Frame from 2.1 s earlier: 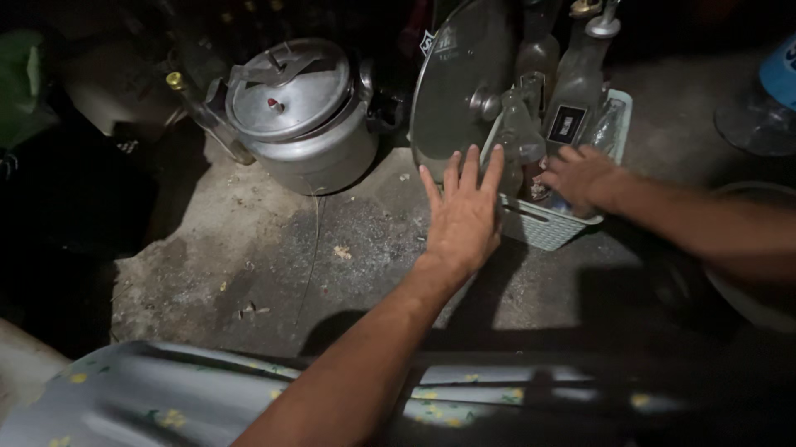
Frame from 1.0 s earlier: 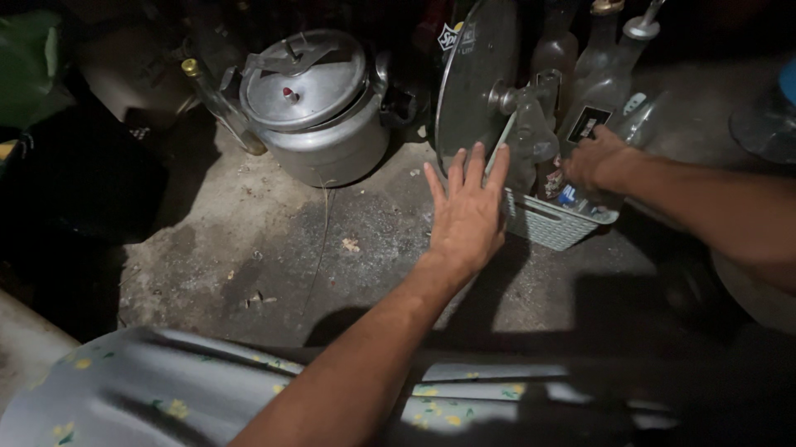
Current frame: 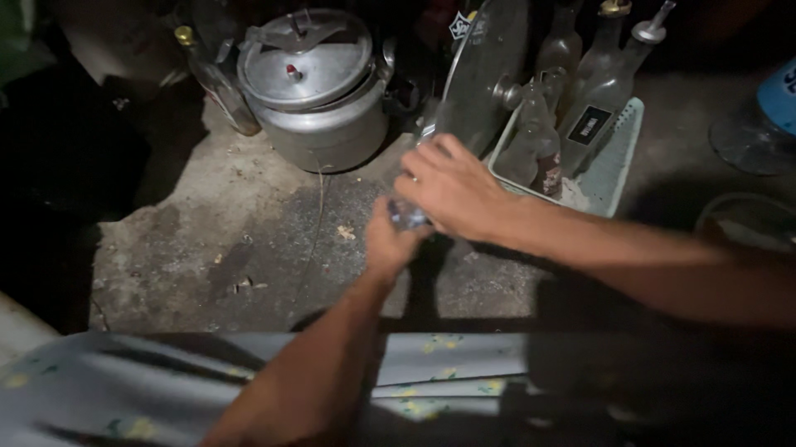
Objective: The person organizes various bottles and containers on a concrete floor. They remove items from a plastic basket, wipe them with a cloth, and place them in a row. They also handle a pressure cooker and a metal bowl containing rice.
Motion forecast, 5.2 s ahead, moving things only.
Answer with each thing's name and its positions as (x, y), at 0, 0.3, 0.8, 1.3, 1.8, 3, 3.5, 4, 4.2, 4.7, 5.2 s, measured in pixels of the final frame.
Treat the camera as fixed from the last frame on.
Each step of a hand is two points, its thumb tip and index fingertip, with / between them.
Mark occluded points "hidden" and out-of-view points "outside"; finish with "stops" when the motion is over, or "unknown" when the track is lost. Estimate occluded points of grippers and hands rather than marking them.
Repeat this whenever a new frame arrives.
pale green plastic basket: (585, 180) (585, 180) (529, 179) (531, 177) (534, 174) (555, 188) stops
clear soda bottle with blue label: (410, 186) (345, 188) (333, 189) (335, 179) (303, 183) stops
small glass bottle with orange label: (522, 147) (522, 147) (522, 147) (522, 147) (522, 147) (524, 136) (524, 135) (527, 132) (528, 126) (538, 124) (415, 151)
small glass bottle with red label: (542, 149) (542, 149) (542, 149) (542, 149) (542, 149) (542, 149) (544, 131) (556, 128) (586, 120) (623, 119) (491, 114)
left hand: (431, 229)/(401, 202) (375, 228)/(343, 214) (363, 221)/(330, 206) (364, 209)/(327, 194) (335, 217)/(298, 206) (538, 161)/(521, 127) (537, 158)/(519, 127) (537, 159)/(519, 122) (534, 157)/(516, 122) (557, 104)/(513, 76) (428, 139)/(393, 119)
right hand: (425, 207)/(412, 192) (465, 222)/(447, 214) (520, 194)/(531, 179) (513, 199)/(526, 193) (514, 201)/(521, 193) (587, 166)/(577, 162) (545, 170)/(559, 127) (549, 179)/(569, 136) (568, 152)/(599, 111) (599, 155)/(640, 106) (493, 136)/(492, 104)

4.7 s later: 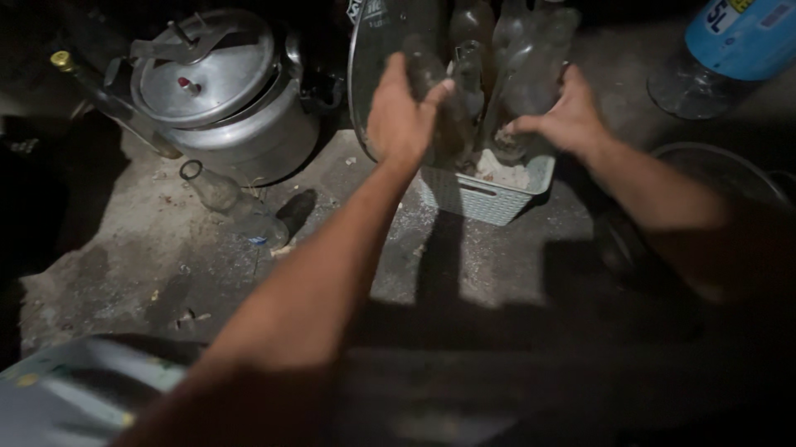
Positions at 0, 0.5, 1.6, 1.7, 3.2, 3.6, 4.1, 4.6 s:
small glass bottle with orange label: (442, 106) (297, 160) (209, 180) (221, 205) stops
small glass bottle with red label: (529, 87) (380, 105) (287, 191) stops
off-white rag: (501, 170) (501, 170) (501, 170) (501, 170) (501, 170) (318, 279) (328, 270) (328, 270)
pink rag: hidden hidden hidden hidden hidden (467, 181) (439, 157) (357, 130)
left hand: (450, 83)/(402, 58) (321, 140)/(279, 123) (313, 183)/(277, 160) (338, 192)/(308, 163) (303, 203)/(301, 185) (367, 279)/(361, 263) (322, 239)/(315, 208) (343, 152)/(282, 92)
right hand: (510, 128)/(543, 71) (390, 126)/(388, 91) (427, 145)/(430, 147) (470, 168)/(481, 165) (440, 141)/(443, 146) (457, 177)/(467, 181) (430, 151)/(432, 159) (341, 79)/(328, 99)

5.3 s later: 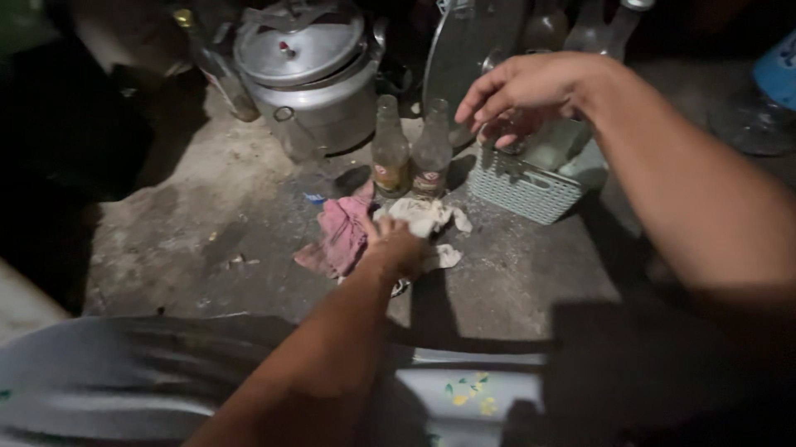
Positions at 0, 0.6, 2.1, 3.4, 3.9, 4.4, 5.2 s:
tall dispenser bottle with silver spout: (566, 130) (566, 130) (566, 130) (603, 99) (603, 113) (570, 65) (399, 142)
off-white rag: (420, 236) (207, 249) (246, 257) stops
left hand: (410, 272)/(422, 251) (271, 205)/(239, 203) (412, 103)/(407, 97) (489, 124)/(486, 79) (530, 137)/(538, 91) (573, 116)/(532, 61) (411, 135)/(368, 90)
right hand: (480, 120)/(465, 122) (480, 109)/(475, 99) unknown

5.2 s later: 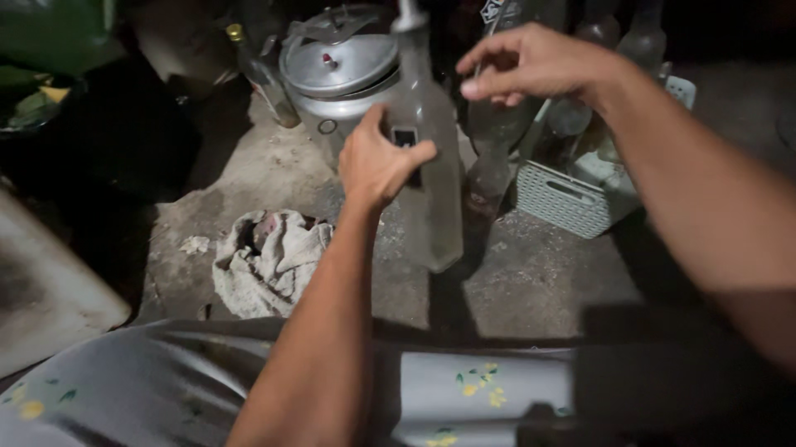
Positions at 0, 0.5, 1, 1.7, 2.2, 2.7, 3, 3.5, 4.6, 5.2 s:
tall dispenser bottle with silver spout: (425, 155) (392, 141) (398, 129) (385, 152) stops
tall dispenser bottle with gold spout: (639, 56) (639, 56) (639, 56) (639, 89) (639, 105) (626, 92) (518, 136) (368, 233) (276, 162) (271, 174)
tall dispenser bottle with black spout: (597, 31) (597, 31) (597, 31) (597, 31) (597, 31) (597, 31) (597, 31) (597, 31) (597, 31) (563, 67)
left hand: (434, 148)/(391, 105) (408, 160)/(354, 129) (418, 156)/(355, 123) (536, 181)/(527, 129) (542, 185)/(551, 144) (568, 136)/(534, 89) (541, 132)/(466, 80) (403, 239)/(346, 210) (305, 175)/(250, 171) (299, 183)/(250, 165)
right hand: (472, 89)/(466, 70) (514, 100)/(508, 83) (611, 92)/(602, 82) (626, 94)/(678, 40) (618, 111)/(658, 69) (616, 61)/(634, 14) (529, 95)/(509, 36) (432, 153)/(403, 115) (592, 61)/(598, 47) (561, 48)/(591, 4)

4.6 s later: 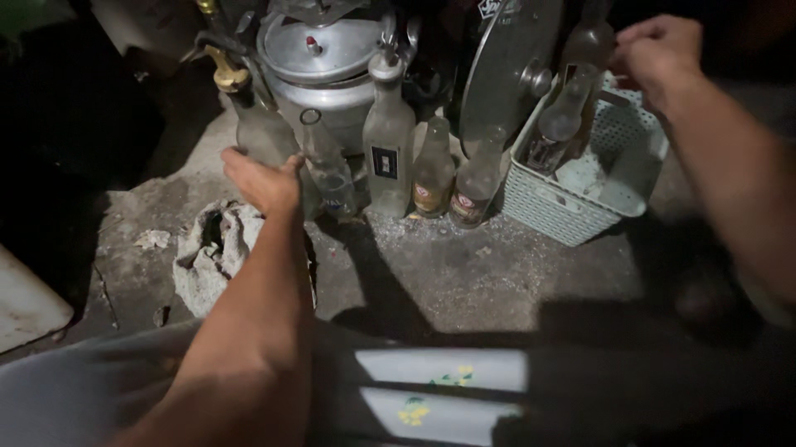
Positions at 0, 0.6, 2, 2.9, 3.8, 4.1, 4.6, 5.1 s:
small glass bottle with dark label: (558, 124) (558, 124) (558, 124) (563, 103) (566, 132) (557, 160) (439, 233) (442, 199)
tall dispenser bottle with gold spout: (267, 143) (270, 162) stops
tall dispenser bottle with black spout: (585, 56) (578, 62) (502, 90) (362, 158) (353, 162) (353, 168) (371, 166) (362, 199)
left hand: (298, 159)/(238, 152) (292, 166)/(238, 144) (552, 147)/(455, 85) (385, 203)/(324, 172) (388, 192)/(314, 167) (387, 195)/(309, 169) (356, 169)/(323, 152) (414, 168)/(359, 130)
right hand: (607, 54)/(615, 39) (572, 42)/outside (506, 61)/(539, 42) (560, 95)/(573, 95) (546, 92)/(559, 54) (483, 166)/(487, 118) (412, 245)/(409, 206) (450, 212)/(426, 171)

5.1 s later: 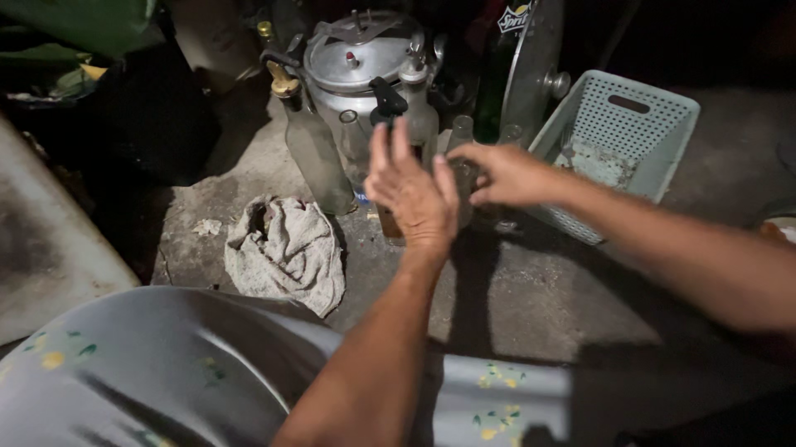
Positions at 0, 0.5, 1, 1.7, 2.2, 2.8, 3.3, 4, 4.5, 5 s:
pale green plastic basket: (616, 149) (620, 156) (706, 70) (706, 18) (422, 37) outside outside (5, 415) stops
small glass bottle with dark label: (463, 199) (443, 236) stops
pink rag: hidden hidden hidden hidden hidden hidden (189, 288) (189, 288) (213, 264) (279, 227)
left hand: (439, 156)/(394, 120) (549, 177)/(557, 127) (607, 141)/(585, 95) (583, 92)/(535, 41) (322, 166)/(237, 99) outside (40, 442)/outside (98, 370)/(98, 375) (226, 240)/(228, 239) (314, 211)/(313, 221)
right hand: (470, 198)/(450, 162) (660, 189)/(656, 186) (709, 125)/(693, 131) (677, 116)/(665, 111) (468, 159)/(474, 151) outside (150, 340)/(152, 310) (229, 292)/(227, 268) (309, 260)/(307, 245) (458, 195)/(448, 188)

